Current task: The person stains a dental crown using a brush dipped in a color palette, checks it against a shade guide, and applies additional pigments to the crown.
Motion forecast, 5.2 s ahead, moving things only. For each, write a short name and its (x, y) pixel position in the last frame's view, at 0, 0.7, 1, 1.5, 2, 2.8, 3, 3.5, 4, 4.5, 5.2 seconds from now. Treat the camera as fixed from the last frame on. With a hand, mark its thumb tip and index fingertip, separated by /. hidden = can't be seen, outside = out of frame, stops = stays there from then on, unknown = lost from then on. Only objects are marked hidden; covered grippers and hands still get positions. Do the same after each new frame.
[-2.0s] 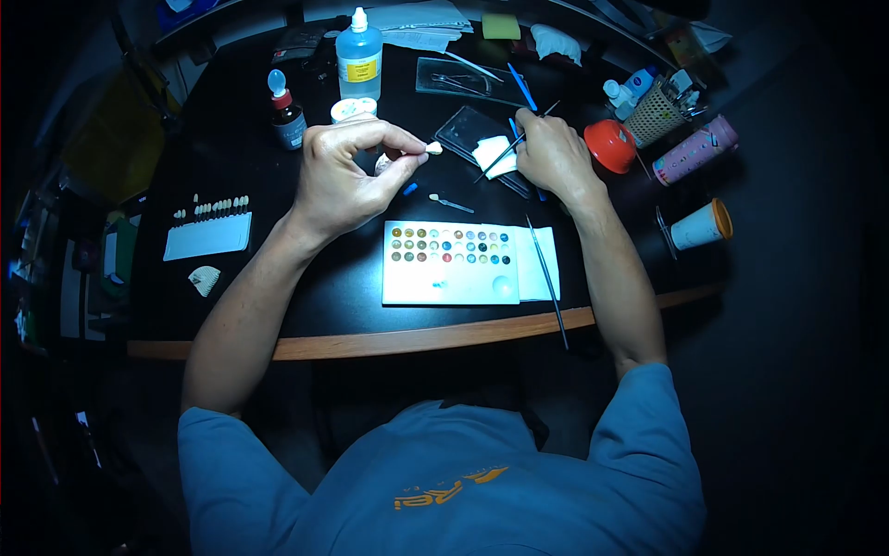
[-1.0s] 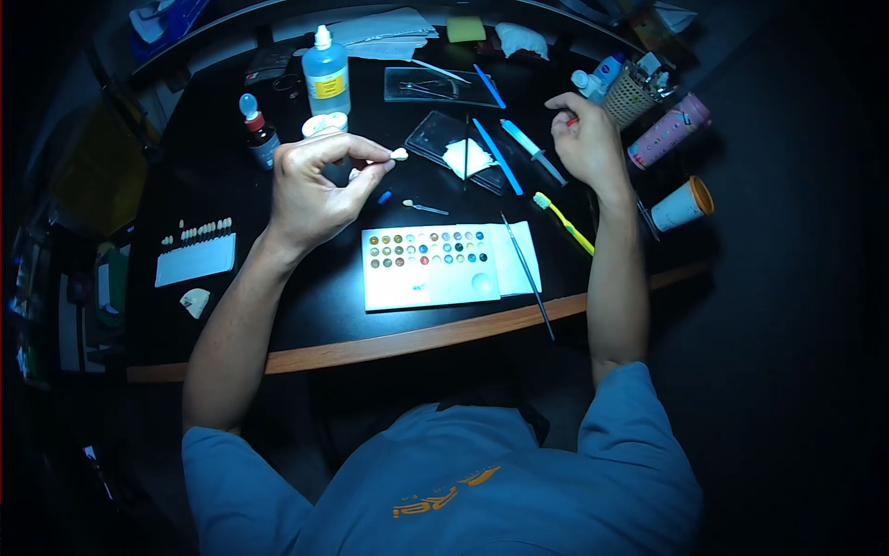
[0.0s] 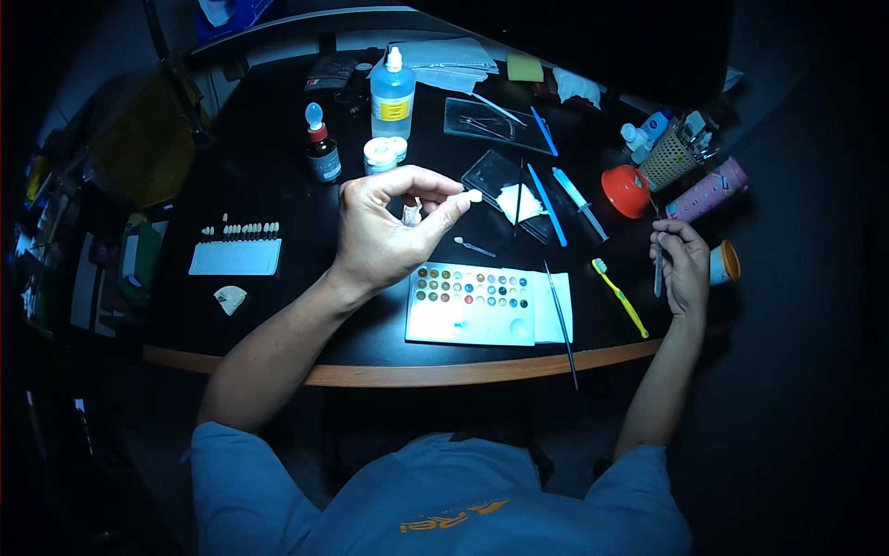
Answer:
flat-handled metal scalpel: (658, 250) (571, 231) (538, 253) (531, 260) (527, 267) (522, 271) (525, 272) (525, 269) (521, 273) (535, 267) (520, 272)
left hand: (464, 201)/(463, 198) (449, 207)/(452, 205) (454, 210)/(457, 200) (456, 210)/(460, 198) (458, 213)/(459, 207) (456, 214)/(460, 209) (454, 216)/(459, 212) (453, 223)/(461, 214) (453, 219)/(461, 211) (456, 214)/(457, 203) (459, 206)/(454, 207)
right hand: (661, 235)/(657, 224) (559, 213)/(567, 183) (500, 234)/(517, 215) (496, 235)/(503, 226) (493, 238)/(498, 228) (492, 243)/(494, 233) (493, 245)/(496, 235) (493, 242)/(495, 232) (488, 246)/(490, 236) (502, 240)/(508, 227) (488, 239)/(495, 229)

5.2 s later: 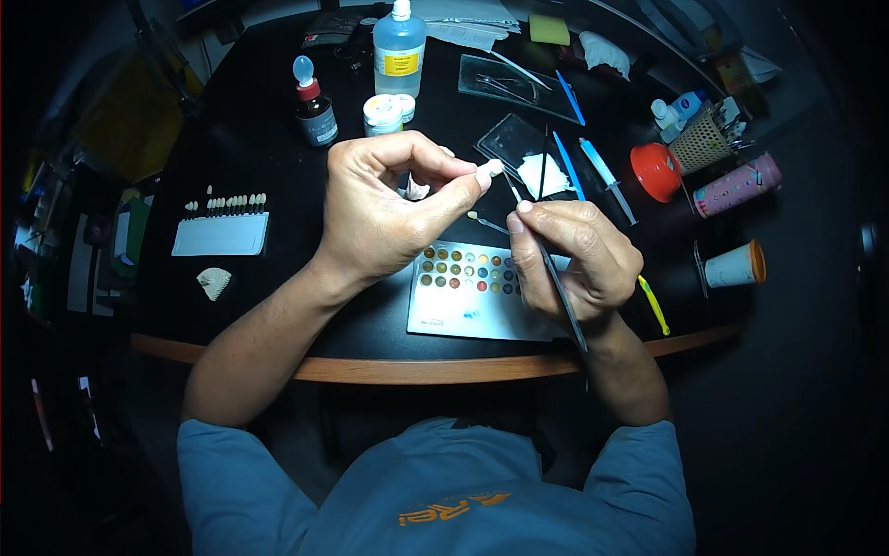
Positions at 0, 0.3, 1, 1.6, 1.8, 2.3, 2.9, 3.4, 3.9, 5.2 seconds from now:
flat-handled metal scalpel: (550, 267) (542, 264) (537, 264) (533, 264) (535, 266) (533, 264) (615, 247) (624, 237) (567, 260) (629, 235)
right hand: (512, 222)/(524, 213) (505, 225)/(515, 213) (506, 226)/(516, 210) (499, 232)/(505, 212) (501, 236)/(508, 215) (499, 235)/(505, 212) (583, 205)/(593, 186) (594, 190)/(599, 171) (534, 230)/(537, 215) (616, 220)/(616, 211)

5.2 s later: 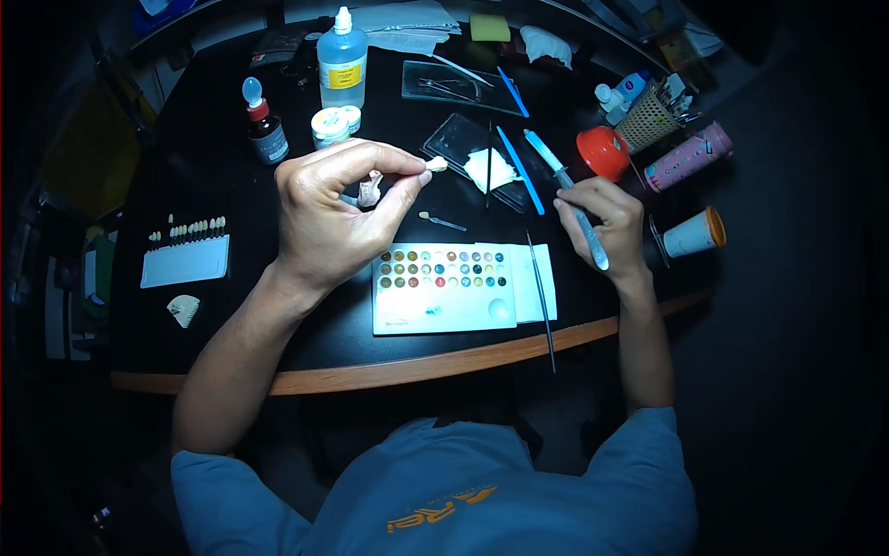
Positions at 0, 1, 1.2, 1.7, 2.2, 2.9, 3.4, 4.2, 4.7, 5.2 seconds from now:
small ivory dental crown on a stub: (436, 164) (431, 172) (434, 170) (438, 167) (436, 164) (435, 167) (443, 179) (463, 225) stops
thin black staining brush: (489, 164) (489, 164) (488, 165) (503, 149) (584, 263) (591, 279) (628, 250) (555, 235) (554, 249) (553, 257)
flat-handled metal scalpel: (578, 215) (570, 251) stops
left hand: (416, 179)/(419, 171) (411, 179)/(414, 177) (416, 177)/(416, 175) (420, 181)/(418, 173) (420, 174)/(418, 163) (416, 180)/(416, 168) (425, 187)/(428, 179) (439, 228)/(442, 224) (431, 227)/(445, 228) (428, 228)/(445, 229)
right hand: (564, 203)/(564, 195) (518, 154)/(499, 142) (511, 157)/(487, 146) (520, 133)/(517, 127) (566, 257)/(564, 251) (564, 273)/(560, 272) (590, 236)/(587, 227) (518, 231)/(526, 221) (518, 236)/(527, 234) (511, 242)/(522, 245)

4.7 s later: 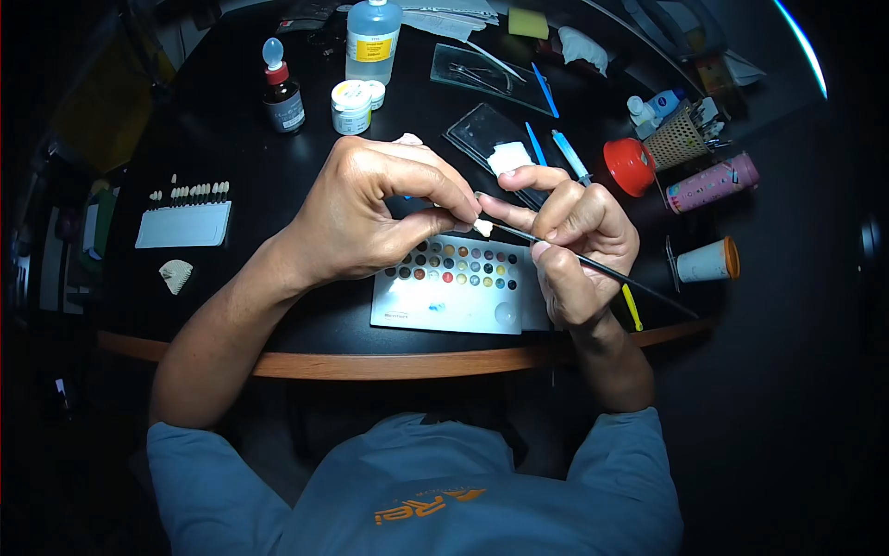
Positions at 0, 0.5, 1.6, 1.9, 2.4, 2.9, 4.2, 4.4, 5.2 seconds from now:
small ivory dental crown on a stub: (482, 227) (481, 227) (480, 231) (480, 232) (480, 231) (479, 232) (458, 182) (420, 130) (398, 122)
thin black staining brush: (592, 264) (589, 272) (593, 272) (589, 268) (589, 271) (589, 271) (577, 220) (560, 196) (467, 194)
left hand: (448, 218)/(464, 221) (445, 219)/(463, 222) (445, 225)/(463, 226) (445, 228)/(464, 228) (443, 229)/(461, 226) (443, 230)/(460, 226) (423, 182)/(435, 175) (391, 133)/(400, 127) (391, 124)/(397, 115)
right hand: (542, 240)/(552, 240) (532, 246)/(545, 251) (541, 252)/(551, 258) (535, 243)/(546, 249) (530, 248)/(542, 253) (526, 250)/(539, 255) (544, 262)/(550, 255) (518, 217)/(519, 210) (413, 224)/(414, 219)

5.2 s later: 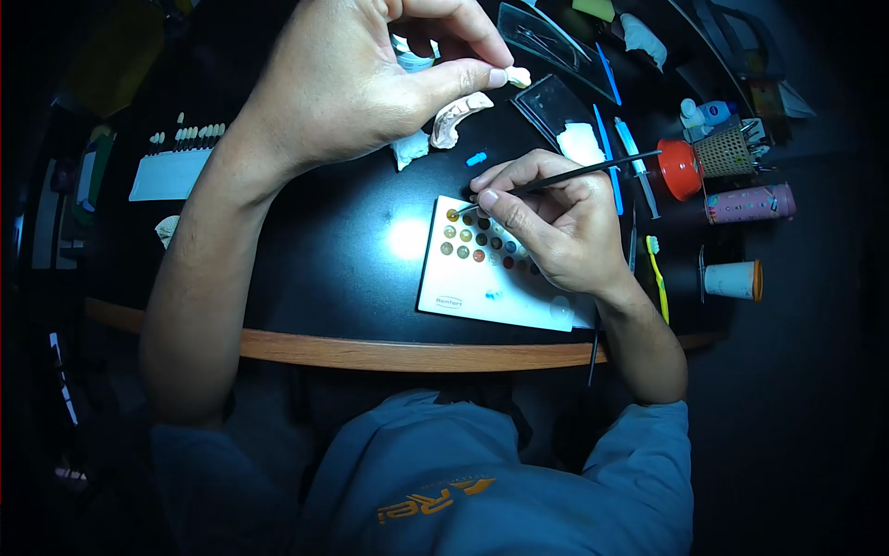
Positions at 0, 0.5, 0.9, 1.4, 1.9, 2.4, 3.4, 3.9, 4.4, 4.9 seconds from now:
small ivory dental crown on a stub: (518, 76) (521, 84) (522, 87) (527, 146) (526, 230) (520, 242) (521, 243) stops
thin black staining brush: (558, 178) (560, 176) (565, 173) (653, 203) (639, 291) (629, 299) (626, 309) (627, 308) (636, 288) (635, 300)
left hand: (508, 77)/(518, 68) (481, 81)/(497, 73) (488, 83)/(502, 74) (500, 141)/(510, 128) (511, 221)/(509, 185) (499, 218)/(476, 176) (504, 219)/(475, 177) (504, 219)/(474, 176) (499, 220)/(467, 179) (510, 224)/(472, 177)
right hand: (487, 199)/(486, 193) (488, 203)/(488, 198) (500, 189)/(497, 187) (616, 187)/(624, 171) (581, 255)/(595, 254) (565, 262)/(591, 265) (563, 264)/(586, 270) (570, 264)/(591, 270) (570, 254)/(593, 260) (573, 269)/(592, 268)

